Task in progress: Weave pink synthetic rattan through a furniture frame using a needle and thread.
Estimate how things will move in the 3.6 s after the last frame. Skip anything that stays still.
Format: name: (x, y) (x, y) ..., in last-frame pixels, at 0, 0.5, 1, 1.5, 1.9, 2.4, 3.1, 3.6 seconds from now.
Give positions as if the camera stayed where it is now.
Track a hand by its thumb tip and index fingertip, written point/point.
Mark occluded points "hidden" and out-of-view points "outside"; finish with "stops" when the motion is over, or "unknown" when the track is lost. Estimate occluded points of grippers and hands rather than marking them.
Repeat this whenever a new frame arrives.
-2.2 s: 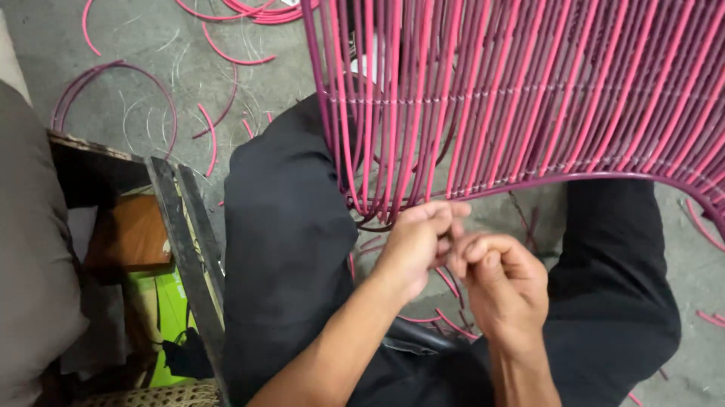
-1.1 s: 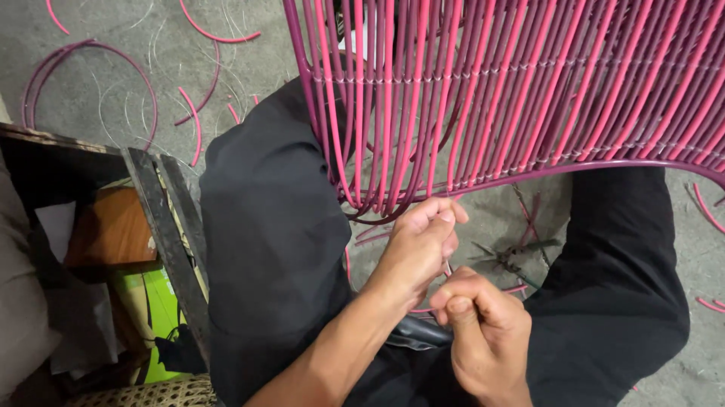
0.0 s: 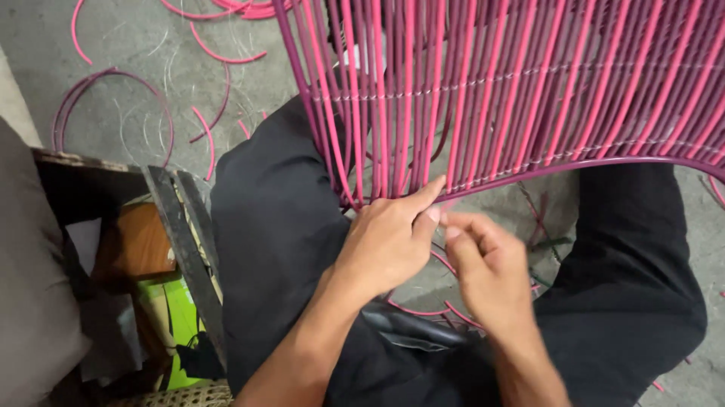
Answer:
pink and purple woven rattan furniture frame: (527, 79) (547, 91) (553, 91) (546, 94) (528, 79) (572, 121) (562, 82) (522, 70)
clear nylon thread: (439, 220) (424, 193) (433, 207) hidden hidden hidden hidden (446, 205)
left hand: (427, 219)/(436, 180) (425, 245)/(417, 244) (421, 228)/(435, 186) (427, 220)/(431, 193) (424, 213)/(430, 197) (499, 285)/(503, 263) (469, 241)/(469, 216) (405, 234)/(427, 190)
right hand: (452, 233)/(439, 226) (419, 186)/(423, 157) (441, 202)/(431, 200) (416, 202)/(412, 183) (452, 205)/(434, 205) (509, 270)/(509, 261) (501, 231)/(496, 214) (481, 210)/(464, 214)

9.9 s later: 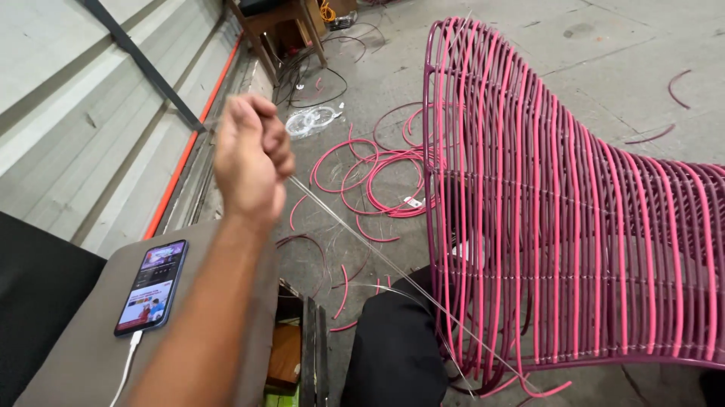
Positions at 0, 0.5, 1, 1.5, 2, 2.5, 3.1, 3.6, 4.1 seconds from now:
clear nylon thread: (379, 258) (385, 243) (389, 231) (439, 329) (379, 292) (323, 308) (516, 363) (454, 300) (463, 278)

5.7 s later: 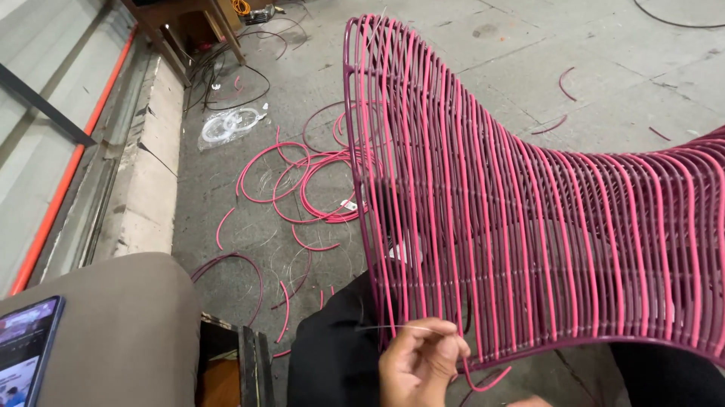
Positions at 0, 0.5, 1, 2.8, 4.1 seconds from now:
pink and purple woven rattan furniture frame: (538, 246) (538, 246) (549, 266) (568, 236) (568, 236)
clear nylon thread: (402, 328) hidden hidden (474, 378) (439, 376)
left hand: (452, 339)/(445, 323) (489, 375)/(484, 383) (472, 362)/(473, 363) unknown

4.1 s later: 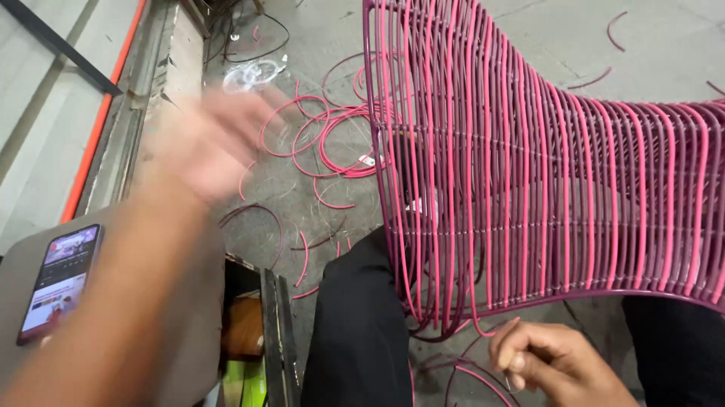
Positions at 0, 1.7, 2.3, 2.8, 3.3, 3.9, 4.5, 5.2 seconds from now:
pink and purple woven rattan furniture frame: (566, 192) (566, 192) (566, 192) (566, 192) (566, 192) (566, 192) (626, 203) (631, 200)
clear nylon thread: (453, 330) hidden hidden (321, 166) (318, 149) (558, 334) (523, 316) (525, 313)
left hand: (236, 102)/(268, 113) (379, 292)/(386, 283) (338, 263)/(345, 256) (225, 29)/(234, 36) outside (542, 332)/(543, 345) (523, 320)/(515, 337) (519, 330)/(517, 311)
right hand: (504, 361)/(509, 373) (536, 322)/(529, 319) (515, 351)/(507, 348) unknown

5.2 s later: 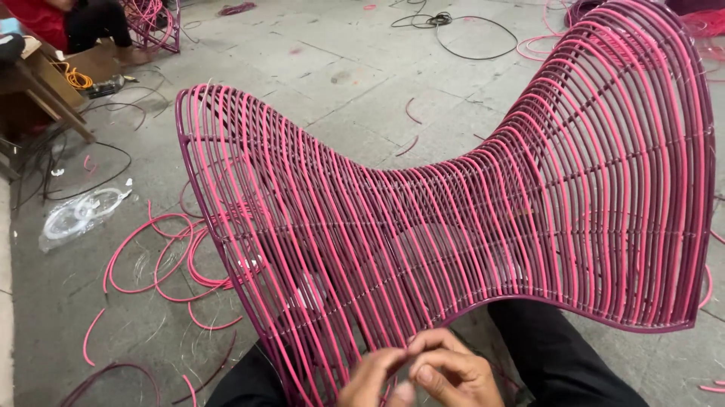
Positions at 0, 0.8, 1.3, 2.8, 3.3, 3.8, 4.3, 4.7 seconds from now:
pink and purple woven rattan furniture frame: (447, 232) (447, 235) (446, 236) (435, 243) (425, 241) stops
clear nylon thread: (408, 356) (398, 374) (391, 386) (396, 374) (408, 372) (408, 370) (394, 370) (375, 354)
left hand: (406, 376)/(401, 357) (390, 400)/(377, 395) outside/(379, 394) (382, 365)/(382, 363) (385, 376)/(398, 371) (394, 401)/(400, 396) (384, 365)/(386, 361) (369, 355)/(370, 338)
right hand: (420, 376)/(414, 376) outside (398, 399)/outside (410, 368)/(410, 343) (411, 372)/(409, 327) (424, 362)/(425, 318) (413, 376)/(406, 367) (383, 353)/(373, 339)

